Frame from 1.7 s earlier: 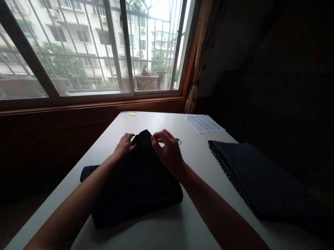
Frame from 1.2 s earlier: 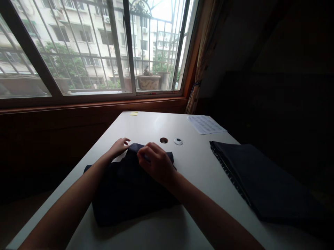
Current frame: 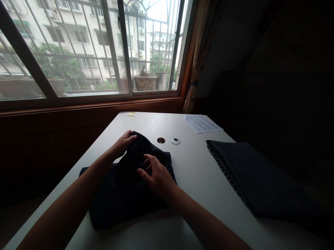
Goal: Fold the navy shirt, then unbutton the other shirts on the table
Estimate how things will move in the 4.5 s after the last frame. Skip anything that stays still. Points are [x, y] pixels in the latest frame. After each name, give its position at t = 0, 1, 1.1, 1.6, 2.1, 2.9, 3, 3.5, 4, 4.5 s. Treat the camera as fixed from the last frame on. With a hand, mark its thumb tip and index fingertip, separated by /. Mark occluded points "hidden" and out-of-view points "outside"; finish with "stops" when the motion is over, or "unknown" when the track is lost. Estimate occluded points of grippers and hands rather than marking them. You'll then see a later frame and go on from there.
navy shirt: [130, 185] [144, 180] [144, 179] [152, 182] [154, 183] [136, 179] stops
left hand: [140, 136]/[136, 138] [207, 138]/[204, 138] [209, 139]/[206, 139] [168, 153]/[168, 153] [91, 178]/[88, 169] unknown
right hand: [141, 170]/[145, 156] [210, 157]/[229, 143] [210, 157]/[226, 144] [226, 166]/[226, 156] [229, 171]/[224, 166] [206, 172]/[208, 173] [205, 173]/[203, 170] [217, 188]/[211, 171] [212, 182]/[205, 181] [216, 196]/[213, 197]

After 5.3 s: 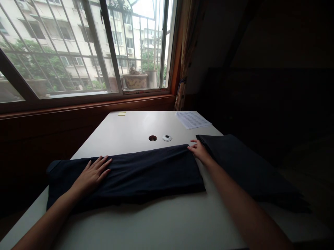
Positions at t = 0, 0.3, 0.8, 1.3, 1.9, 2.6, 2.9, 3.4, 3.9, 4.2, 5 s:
left hand: [108, 171]/[112, 159] [113, 173]/[118, 162] [145, 192]/[150, 191] [139, 178]/[144, 176] [107, 165]/[109, 156] [108, 168]/[112, 157] [138, 168]/[141, 157] [106, 166]/[108, 155] [129, 170]/[133, 158] [147, 197]/[159, 184] [139, 165]/[141, 154]
right hand: [188, 148]/[190, 142] [188, 151]/[193, 146] [187, 157]/[190, 148] unknown

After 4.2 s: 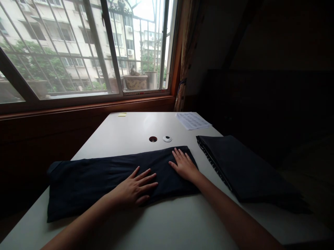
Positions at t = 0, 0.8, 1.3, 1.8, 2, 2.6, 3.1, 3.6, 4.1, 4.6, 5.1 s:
navy shirt: [128, 179] [128, 181] [127, 180] [127, 180] [127, 181] [127, 181] [129, 182] [147, 182] [142, 182] [125, 185] [126, 186]
left hand: [148, 198]/[160, 185] [140, 166]/[142, 155] [139, 176]/[143, 163] [149, 222]/[161, 197] [156, 234]/[168, 203] [163, 235]/[177, 209] [186, 197]/[189, 180] [148, 193]/[156, 177] [79, 168]/[82, 159] [82, 172]/[84, 162] [84, 173]/[86, 163]
right hand: [170, 162]/[173, 151] [159, 161]/[159, 151] [175, 170]/[176, 157] [187, 180]/[186, 166] [192, 179]/[190, 168] [195, 176]/[195, 167] [200, 182]/[199, 172] [217, 173]/[216, 166] [192, 142]/[192, 136] [123, 205]/[121, 192] [164, 181]/[160, 162]

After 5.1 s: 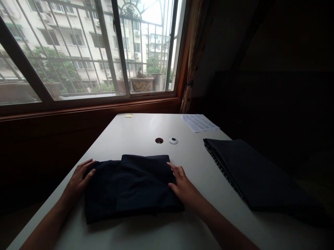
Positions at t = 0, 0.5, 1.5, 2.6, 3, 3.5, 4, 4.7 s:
navy shirt: [134, 186] [162, 184] [168, 186] [157, 182] [154, 188] [155, 191] [155, 191] [154, 186]
left hand: [94, 171]/[96, 162] [106, 171]/[109, 166] [165, 157]/[162, 153] [140, 152]/[146, 144] [140, 160]/[143, 154] [163, 177]/[164, 163] [129, 175]/[128, 163] [121, 166]/[122, 161]
right hand: [172, 183]/[168, 164] [201, 168]/[197, 162] [198, 202]/[192, 202] [141, 217]/[144, 220] [142, 228]/[149, 224] [181, 196]/[176, 175] [182, 205]/[175, 183] [139, 224]/[144, 225]

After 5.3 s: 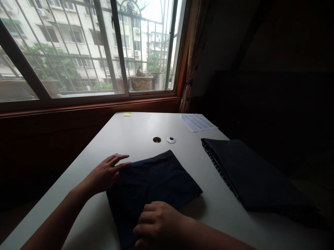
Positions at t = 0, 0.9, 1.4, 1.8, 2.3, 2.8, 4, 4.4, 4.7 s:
left hand: [118, 171]/[132, 163] [138, 182]/[139, 165] [137, 183]/[141, 168] [126, 186]/[129, 170] [122, 187]/[126, 177] [162, 155]/[162, 151] [170, 152]/[169, 151] stops
right hand: [137, 243]/[139, 230] [168, 184]/[165, 165] [161, 161]/[162, 151] [175, 167]/[175, 155] [199, 190]/[197, 188] [205, 189]/[202, 190] [203, 182]/[201, 181] [203, 186]/[201, 186] [206, 189]/[207, 189]

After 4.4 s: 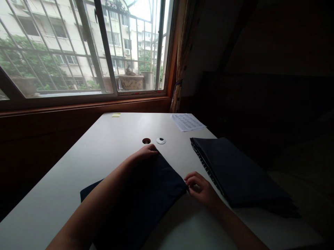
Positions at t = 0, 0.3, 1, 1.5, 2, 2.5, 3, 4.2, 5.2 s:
left hand: [158, 153]/[157, 152] [158, 153]/[157, 152] [157, 151]/[156, 150] [156, 150]/[158, 144] [158, 154]/[158, 146] [169, 166]/[169, 156] [163, 159]/[164, 153] [143, 149]/[142, 143] [113, 190]/[122, 177]
right hand: [190, 188]/[188, 188] [193, 190]/[194, 191] [194, 186]/[193, 185] [188, 186]/[181, 175] [191, 186]/[184, 183] [189, 183]/[181, 173] [187, 175]/[187, 176] [188, 182]/[180, 178] [181, 174]/[182, 171]

